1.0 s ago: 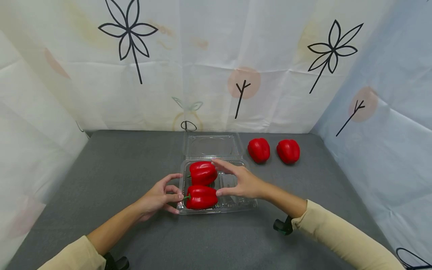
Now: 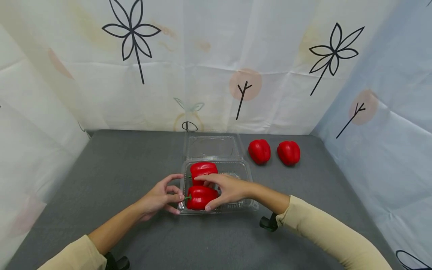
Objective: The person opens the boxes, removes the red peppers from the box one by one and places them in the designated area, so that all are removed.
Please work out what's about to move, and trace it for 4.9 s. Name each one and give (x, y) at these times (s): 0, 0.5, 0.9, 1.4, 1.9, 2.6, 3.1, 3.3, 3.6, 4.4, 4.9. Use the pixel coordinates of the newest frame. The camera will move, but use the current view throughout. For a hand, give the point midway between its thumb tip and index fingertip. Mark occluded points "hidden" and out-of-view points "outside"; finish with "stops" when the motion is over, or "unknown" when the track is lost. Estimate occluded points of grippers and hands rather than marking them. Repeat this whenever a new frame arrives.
red bell pepper: (203, 198) (202, 198) (202, 197) (202, 197) (203, 198) (202, 197) (202, 195) (202, 195) (203, 193) (227, 188) (251, 175)
right hand: (198, 194) (198, 196) (198, 197) (198, 198) (198, 198) (199, 197) (200, 193) (201, 192) (203, 190) (226, 186) (252, 173)

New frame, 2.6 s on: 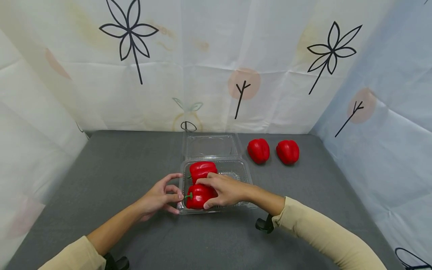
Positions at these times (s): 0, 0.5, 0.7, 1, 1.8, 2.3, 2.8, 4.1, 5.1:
red bell pepper: (201, 197) (201, 195) (201, 195) (202, 193) (226, 188) (250, 174) (277, 171) (300, 173) (299, 173)
right hand: (198, 197) (199, 193) (200, 192) (202, 189) (225, 185) (251, 172) (280, 167) (305, 169) (302, 159)

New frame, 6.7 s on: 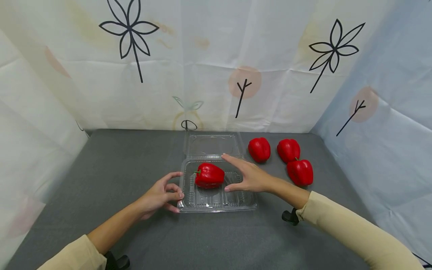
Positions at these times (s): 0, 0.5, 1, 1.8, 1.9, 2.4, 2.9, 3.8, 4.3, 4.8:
red bell pepper: (210, 175) (210, 175) (209, 176) (207, 179) (207, 180) (208, 181) (220, 178) (257, 159) (278, 159) (279, 166)
right hand: (222, 173) (211, 178) (208, 176) (204, 179) (204, 179) (206, 180) (219, 178) (259, 158) (279, 157) (280, 164)

